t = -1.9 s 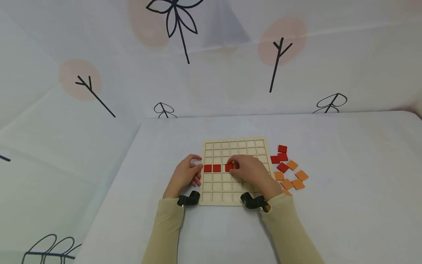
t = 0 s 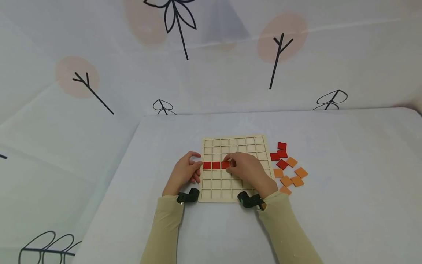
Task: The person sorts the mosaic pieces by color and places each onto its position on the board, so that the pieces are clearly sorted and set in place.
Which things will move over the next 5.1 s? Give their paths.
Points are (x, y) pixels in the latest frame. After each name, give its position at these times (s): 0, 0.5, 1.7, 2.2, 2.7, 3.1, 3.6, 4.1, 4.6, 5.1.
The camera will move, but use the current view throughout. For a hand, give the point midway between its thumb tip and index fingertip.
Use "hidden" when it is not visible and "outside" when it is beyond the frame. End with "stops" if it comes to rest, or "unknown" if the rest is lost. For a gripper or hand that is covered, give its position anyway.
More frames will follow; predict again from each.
right hand: (232, 167) (231, 167) (238, 161) (248, 156) (257, 153) (266, 151) (280, 148) (292, 145) stops

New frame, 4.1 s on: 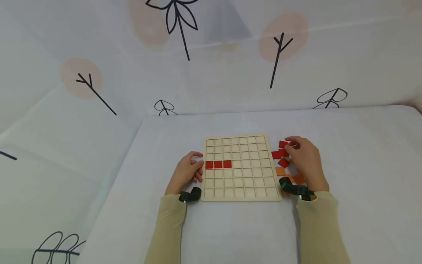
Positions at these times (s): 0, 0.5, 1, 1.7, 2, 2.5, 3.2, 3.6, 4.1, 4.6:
red square mosaic tile: (283, 144) (283, 144) (282, 145) (276, 148) (275, 149) (277, 146) (272, 142) (270, 142) (261, 146) (252, 150)
right hand: (293, 143) (291, 143) (291, 146) (287, 147) (285, 148) (285, 144) (279, 140) (276, 142) (268, 147) (258, 151)

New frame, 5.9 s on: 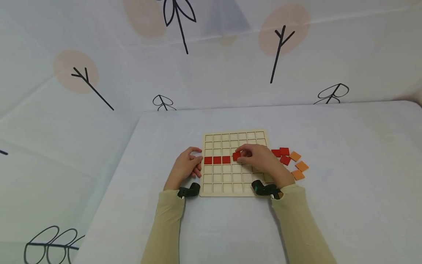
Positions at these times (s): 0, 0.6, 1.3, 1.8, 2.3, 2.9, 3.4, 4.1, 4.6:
right hand: (243, 156) (243, 159) (242, 160) (243, 161) (242, 161) (243, 157) (247, 153) (256, 151) (261, 149)

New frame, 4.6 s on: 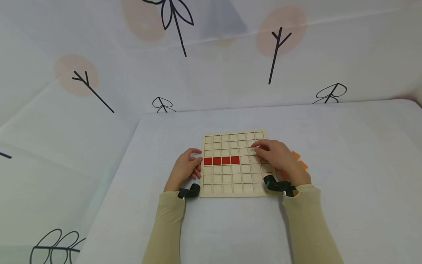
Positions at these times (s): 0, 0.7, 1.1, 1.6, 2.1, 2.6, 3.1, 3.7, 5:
red square mosaic tile: (283, 151) (283, 151) (283, 151) (283, 151) (284, 150) (284, 149) (284, 148) (276, 147) (259, 149)
right hand: (260, 149) (277, 145) (286, 144) (291, 147) (291, 151) (291, 150) (291, 145) (283, 143) (267, 149)

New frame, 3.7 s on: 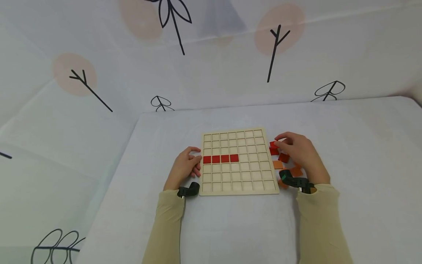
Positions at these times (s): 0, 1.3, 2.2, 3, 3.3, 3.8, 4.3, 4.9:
red square mosaic tile: (274, 145) (258, 147) (245, 154) (243, 157) stops
right hand: (282, 142) (266, 148) (253, 153) (251, 157) (251, 157) (251, 158) (251, 158) (250, 154)

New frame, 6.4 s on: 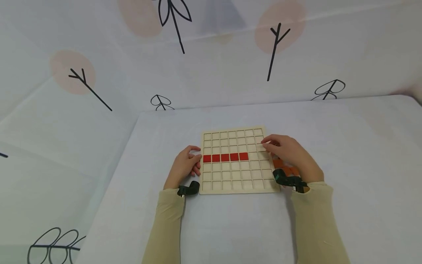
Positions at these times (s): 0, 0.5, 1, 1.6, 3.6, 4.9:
red square mosaic tile: (285, 156) (285, 156) (285, 156) (283, 156) (281, 145) (268, 150)
right hand: (269, 145) (278, 147) (285, 150) (288, 155) (286, 145) (274, 150)

